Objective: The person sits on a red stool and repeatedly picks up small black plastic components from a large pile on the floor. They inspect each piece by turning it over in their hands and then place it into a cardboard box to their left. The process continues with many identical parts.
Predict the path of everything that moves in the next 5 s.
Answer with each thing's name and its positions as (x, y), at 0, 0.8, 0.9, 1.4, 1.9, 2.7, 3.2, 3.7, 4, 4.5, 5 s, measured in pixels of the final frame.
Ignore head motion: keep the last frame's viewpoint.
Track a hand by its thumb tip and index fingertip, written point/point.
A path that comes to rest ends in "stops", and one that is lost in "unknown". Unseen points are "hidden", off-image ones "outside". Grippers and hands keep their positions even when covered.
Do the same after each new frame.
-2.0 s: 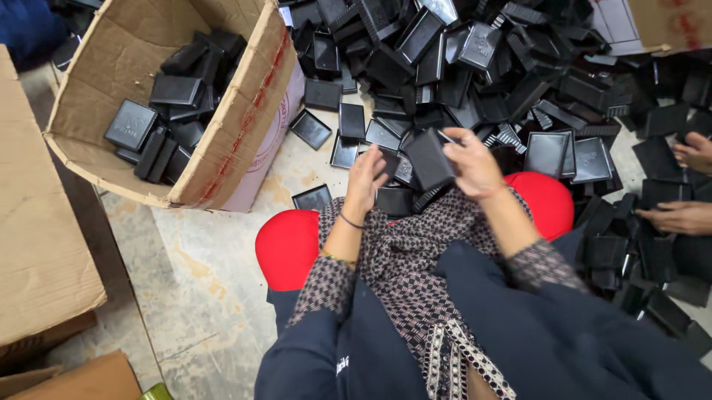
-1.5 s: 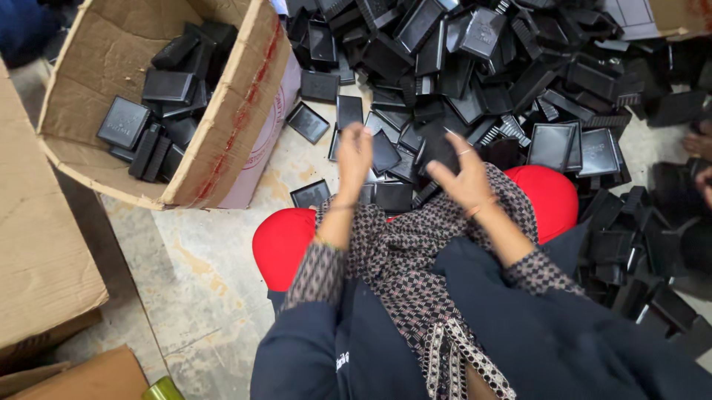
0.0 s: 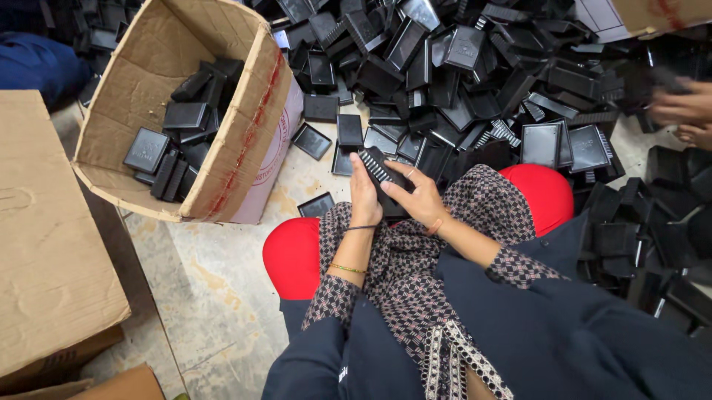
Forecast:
black plastic case: (382, 178) (198, 122) (191, 105) hidden hidden hidden hidden hidden hidden hidden hidden
black plastic case: hidden (429, 161) (425, 156) (308, 208) (384, 184) (190, 127) (191, 139) stops
black plastic case: hidden hidden hidden hidden hidden (390, 207) (381, 192) (381, 169) (372, 176) (372, 174) (365, 174)
left hand: (349, 157)/(376, 153) (208, 131)/(180, 135) (293, 153)/(241, 151) (270, 185)/(302, 176) (342, 159)/(368, 153) (239, 149)/(211, 152) (349, 170)/(372, 163) (341, 144)/(361, 141) (326, 158)/(355, 147) (324, 158)/(354, 142) (361, 164)/(351, 147)
right hand: (388, 190)/(390, 167) (434, 181)/(430, 177) (420, 183)/(419, 175) (397, 197)/(388, 165) (380, 196)/(378, 167) (404, 213)/(406, 194) (390, 186)/(388, 177) (386, 183)/(390, 144) (379, 188)/(379, 156) (376, 190)/(376, 158) (379, 197)/(378, 167)

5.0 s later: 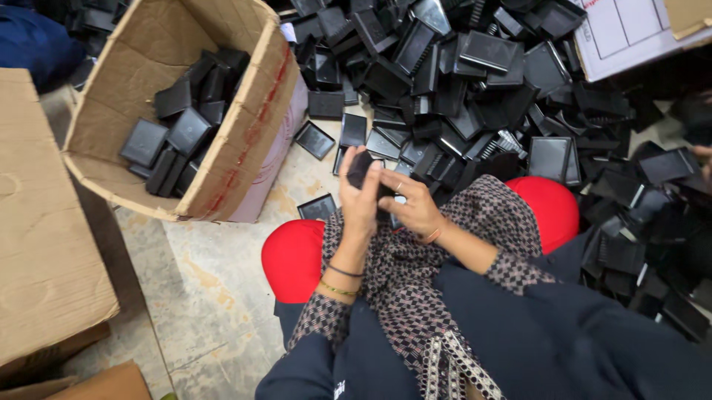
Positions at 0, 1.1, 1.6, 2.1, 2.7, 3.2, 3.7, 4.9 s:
black plastic case: (368, 178) (161, 104) stops
black plastic case: hidden hidden (308, 188) (320, 183) (327, 185) (332, 188) (342, 187) (351, 184)
left hand: (365, 167)/(355, 149) (330, 166)/(335, 165) (304, 165)/(279, 168) (294, 160)/(299, 166) (304, 163)/(303, 162) (305, 163)/(309, 165) (314, 156)/(325, 160) (313, 158)/(342, 151)
right hand: (382, 202)/(382, 171) (383, 181)/(387, 170) (407, 197)/(395, 177) (392, 179)/(383, 147) (382, 199)/(372, 192) (382, 145)/(384, 126) (398, 146)/(390, 122) (379, 173)/(384, 145)

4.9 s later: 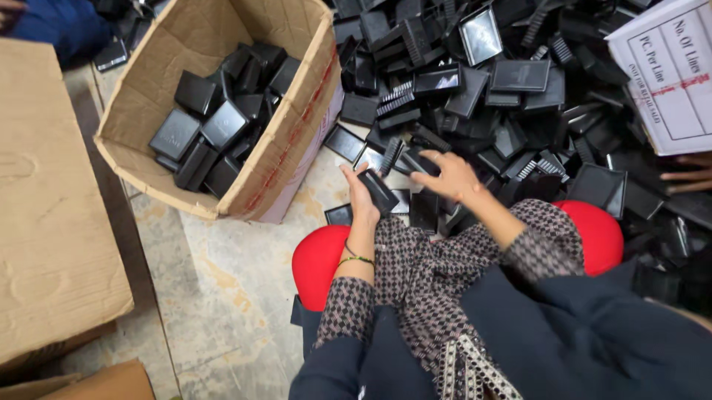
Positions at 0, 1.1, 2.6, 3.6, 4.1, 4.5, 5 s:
black plastic case: (377, 191) (379, 182) (403, 186) (393, 181) (383, 177) (172, 128) (172, 128)
left hand: (341, 161)/(370, 156) (379, 167)/(368, 144) (408, 164)/(407, 162) (377, 157)/(385, 145) (370, 159)/(359, 138) (329, 161)/(346, 164) (365, 154)/(373, 158)
right hand: (407, 182)/(413, 154) (395, 176)/(394, 167) (406, 186)/(408, 165) (397, 200)/(402, 176) (408, 180)/(402, 171) (406, 182)/(411, 152) (399, 191)/(415, 162)

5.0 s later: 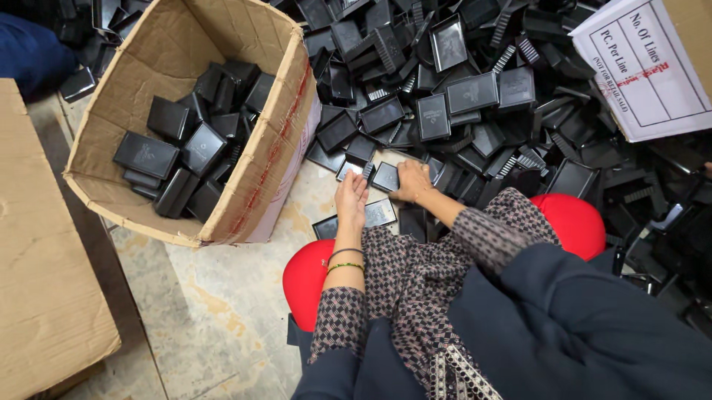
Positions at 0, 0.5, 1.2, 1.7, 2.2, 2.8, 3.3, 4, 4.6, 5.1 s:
black plastic case: hidden (354, 181) (443, 198) (418, 197) (418, 193) (400, 226) (162, 131) hidden hidden hidden
black plastic case: hidden hidden hidden hidden hidden hidden hidden (346, 241) (394, 192) (352, 203)
left hand: (348, 163)/(356, 166) (341, 166)/(328, 154) (427, 177)/(436, 180) (382, 158)/(412, 158) (406, 172)/(405, 155) (400, 206)/(394, 202) (350, 178)/(349, 166) (328, 210)/(333, 217) (371, 164)/(403, 162) (313, 179)/(347, 173)
right hand: (385, 197)/(398, 166) (386, 158)/(388, 138) (444, 184)/(446, 174) (430, 212)/(433, 181) (424, 216)/(433, 187) (429, 225)/(423, 205) (509, 169)/(506, 164) (403, 139)/(407, 120) (418, 214)/(424, 180) (387, 245)/(392, 206)

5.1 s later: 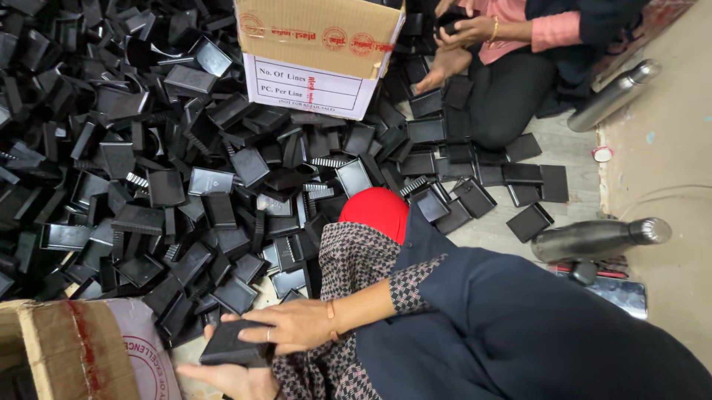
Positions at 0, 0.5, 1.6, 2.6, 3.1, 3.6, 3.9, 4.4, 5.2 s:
black plastic case: (237, 343) (265, 340) outside stops
black plastic case: hidden hidden (259, 317) (264, 284) (269, 288) (268, 316) outside outside outside
black plastic case: hidden hidden hidden hidden hidden hidden hidden (246, 331) (261, 325)
left hand: (178, 370)/(209, 328) (218, 345)/(234, 350) (228, 315)/(222, 305) (208, 318)/(228, 276) (226, 304)/(229, 277) (252, 319)/(227, 307) outside (232, 317)/(239, 310) (223, 330)/(240, 303)
right hand: (274, 362)/(243, 334) (278, 350)/(266, 324) (304, 219)/(316, 204) (277, 309)/(259, 282) (284, 312)/(265, 286) (280, 305)/(270, 295) (297, 245)/(297, 227) (264, 295)/(262, 275) (315, 258)/(295, 234)

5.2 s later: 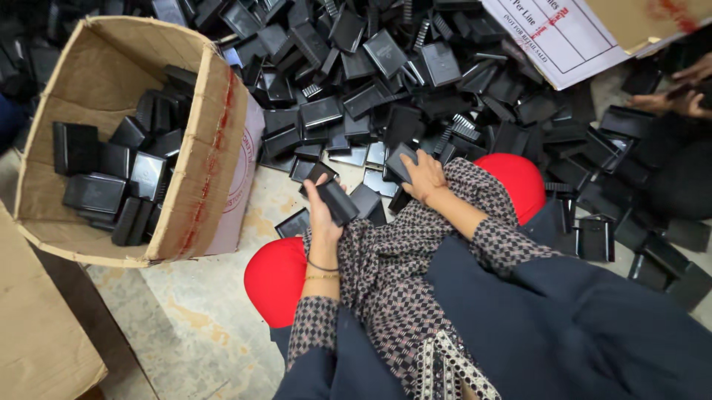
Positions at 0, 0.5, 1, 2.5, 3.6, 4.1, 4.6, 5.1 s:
black plastic case: (332, 201) (361, 191) (360, 203) hidden hidden hidden hidden hidden
black plastic case: hidden hidden hidden (319, 218) (125, 136) (154, 180) stops
black plastic case: hidden hidden hidden hidden hidden (399, 140) (359, 171) (346, 199)
left hand: (305, 182)/(327, 173) (332, 169)/(342, 160) (328, 185)/(330, 187) (301, 186)/(316, 187) (163, 141)/(126, 133) (368, 177)/(374, 178) (310, 168)/(335, 154) (301, 177)/(332, 175)
right hand: (404, 184)/(405, 152) (369, 197)/(363, 172) (372, 224)/(371, 201) (375, 165)/(386, 138) (453, 122)/(454, 123) (418, 146)/(418, 132) (364, 198)/(362, 165) (362, 236)/(356, 193)

